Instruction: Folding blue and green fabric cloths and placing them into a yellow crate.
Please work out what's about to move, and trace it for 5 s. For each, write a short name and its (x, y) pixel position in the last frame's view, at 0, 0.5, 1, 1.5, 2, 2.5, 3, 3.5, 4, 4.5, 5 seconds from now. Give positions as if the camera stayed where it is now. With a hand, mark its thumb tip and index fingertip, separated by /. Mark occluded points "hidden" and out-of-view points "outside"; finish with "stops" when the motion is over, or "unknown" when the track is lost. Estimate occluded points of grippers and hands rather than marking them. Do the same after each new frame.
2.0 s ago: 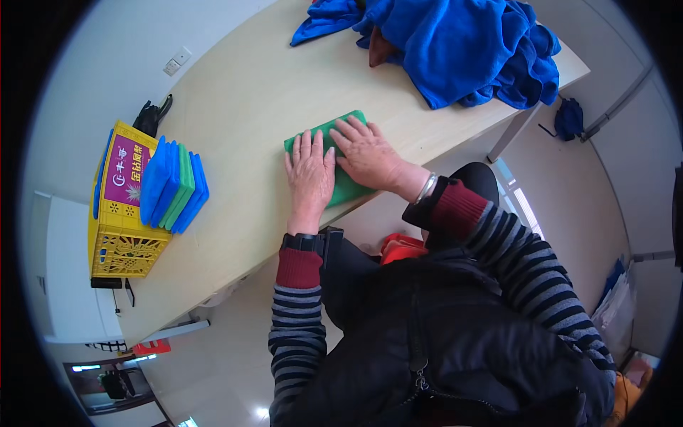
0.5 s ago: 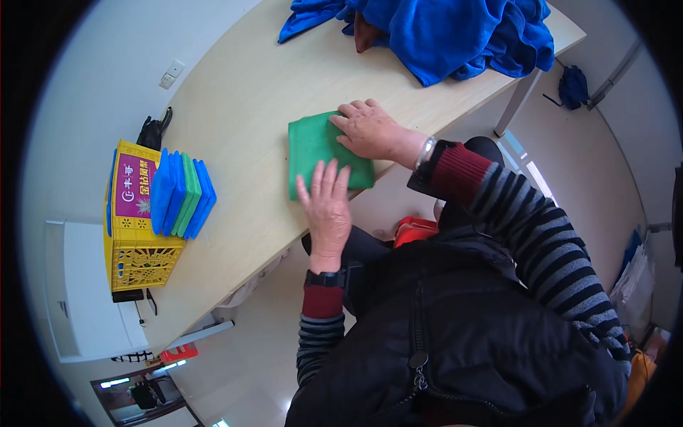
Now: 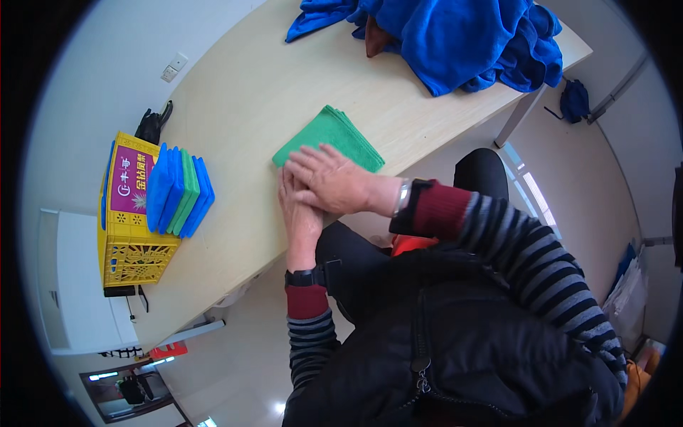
green cloth: (328, 156) (328, 156) (328, 156) (328, 156) (328, 156) (321, 161) (315, 192) (299, 239) (121, 170) (153, 178) (153, 178)
left hand: (310, 183)/(298, 163) (316, 183)/(297, 163) (311, 181)/(294, 162) (316, 164)/(297, 147) (312, 177)/(292, 158) (298, 205)/(283, 190) (311, 251)/(311, 244) (273, 259)/(276, 244) (106, 180)/(113, 172) (139, 187)/(144, 180) (139, 192)/(145, 182)
right hand: (300, 190)/(296, 162) (320, 160)/(318, 130) (354, 127)/(357, 100) (309, 163)/(304, 139) (327, 145)/(324, 121) (350, 138)/(348, 110) (332, 166)/(316, 150) (347, 183)/(327, 165) (368, 169)/(353, 154) unknown

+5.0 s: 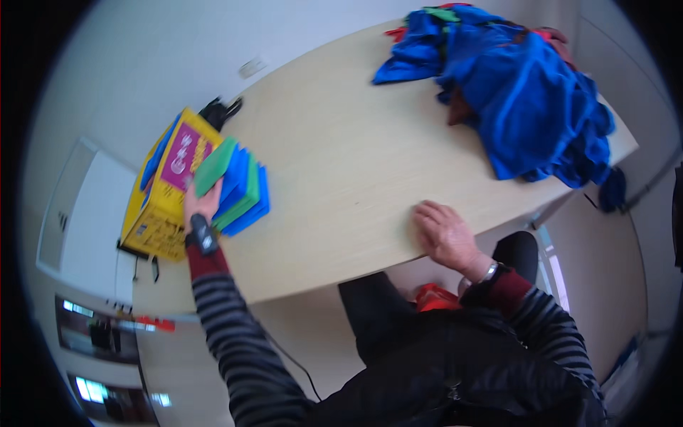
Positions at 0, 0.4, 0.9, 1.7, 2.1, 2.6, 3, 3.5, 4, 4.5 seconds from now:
blue cloth: (411, 59) (411, 59) (411, 59) (401, 162) (379, 193) (374, 161) (380, 136) (422, 182) (460, 144) (448, 148)
left hand: (199, 174)/(208, 167) (298, 136)/(308, 138) (381, 78)/(375, 79) (361, 200)/(362, 199) (324, 225)/(321, 213) (288, 164)/(271, 162) (258, 123)/(257, 125) (424, 117)/(417, 107) (351, 175)/(346, 173) (254, 174)/(255, 183)
right hand: (427, 229)/(423, 212) (486, 196)/(484, 181) (494, 198)/(498, 176) (493, 195)/(495, 173) (437, 195)/(430, 182) (469, 91)/(465, 84) (500, 49)/(493, 46) (430, 129)/(423, 110) (528, 32)/(510, 35) (600, 22)/(588, 20)

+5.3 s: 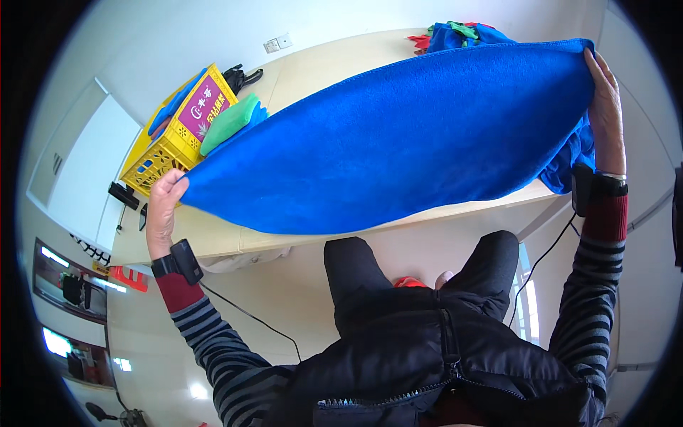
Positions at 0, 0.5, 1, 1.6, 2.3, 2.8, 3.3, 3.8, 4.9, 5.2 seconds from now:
blue cloth: (393, 144) (370, 181) (369, 191) (397, 208) (387, 196) (381, 203) (410, 84) (384, 98) (387, 163) (383, 169)
left hand: (187, 179)/(188, 183) (206, 161)/(214, 157) (263, 146)/(269, 144) (382, 154)/(383, 158) (354, 138)/(357, 144) (342, 141)/(338, 139) (283, 25)/(278, 30) (255, 43)/(255, 44) (290, 133)/(294, 130) (326, 197)/(328, 194)
right hand: (591, 56)/(583, 47) (505, 69)/(503, 68) (433, 97)/(433, 97) (396, 159)/(396, 156) (404, 173)/(408, 171) (431, 175)/(431, 170) (519, 56)/(515, 49) (486, 48)/(483, 40) (343, 221)/(341, 218) (335, 230)/(338, 229)

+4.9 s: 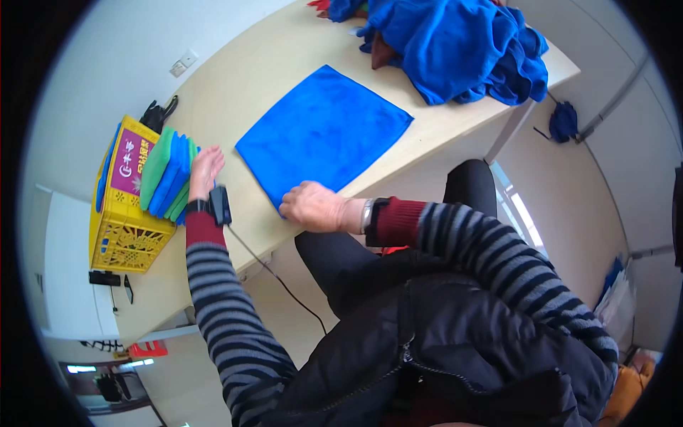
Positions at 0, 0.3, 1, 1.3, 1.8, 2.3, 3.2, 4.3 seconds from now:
blue cloth: (321, 138) (322, 143) (326, 146) (329, 147) (335, 143) stops
left hand: (217, 149)/(220, 145) (270, 198)/(272, 194) (296, 234)/(292, 226) (297, 232)/(292, 227) (333, 111)/(334, 96) unknown
right hand: (295, 216)/(292, 213) (291, 228)/(293, 226) (384, 169)/(380, 158) (362, 167)/(359, 154) (367, 160)/(360, 139) (368, 163)/(362, 142) (370, 161)/(362, 141) (427, 194)/(406, 172)

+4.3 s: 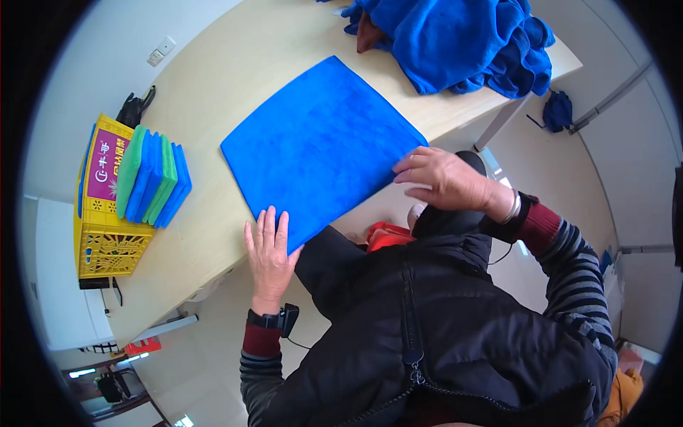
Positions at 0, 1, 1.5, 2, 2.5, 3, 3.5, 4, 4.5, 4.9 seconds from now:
blue cloth: (318, 149) (313, 152) (298, 145) (304, 141) (300, 144) (303, 144) (305, 152) stops
left hand: (295, 244)/(284, 213) (271, 243)/(272, 233) (219, 194)/(218, 189) (232, 166)/(233, 165) (228, 173)/(230, 177) (240, 196)/(219, 187) (238, 207)/(216, 193) (238, 205)/(221, 190) (286, 169)/(276, 157) (286, 171)/(266, 155)
right hand: (414, 196)/(391, 171) (411, 144)/(395, 137) (352, 84)/(355, 79) (340, 83)/(350, 78) (351, 92)/(357, 91) (365, 103)/(370, 99) (371, 109)/(374, 95) (369, 108)/(372, 92) (320, 140)/(307, 122) (321, 144)/(313, 119)

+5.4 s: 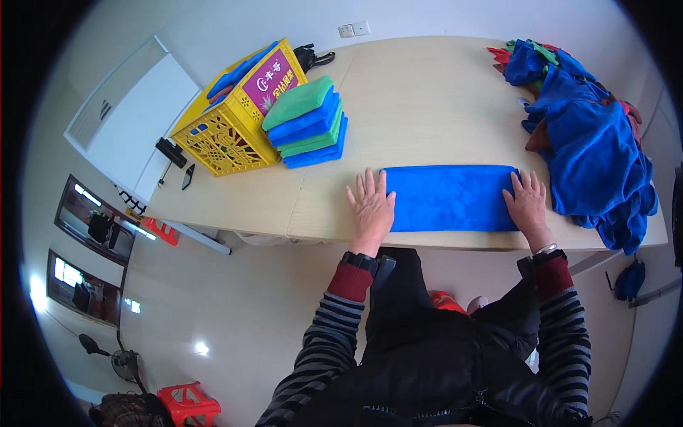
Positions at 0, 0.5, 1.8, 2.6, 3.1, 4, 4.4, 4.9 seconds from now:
left hand: (398, 192)/(385, 172) (438, 195)/(433, 173) (436, 197)/(429, 173) (449, 201)/(449, 177) (459, 206)/(458, 180) (460, 214)/(458, 188) (462, 211)/(460, 186) (407, 195)/(398, 173)
right hand: (502, 192)/(510, 173) (466, 188)/(468, 168) (473, 200)/(476, 179) (471, 192)/(473, 170) (481, 180)/(487, 162) (490, 201)/(496, 181) (475, 203)/(482, 182) unknown

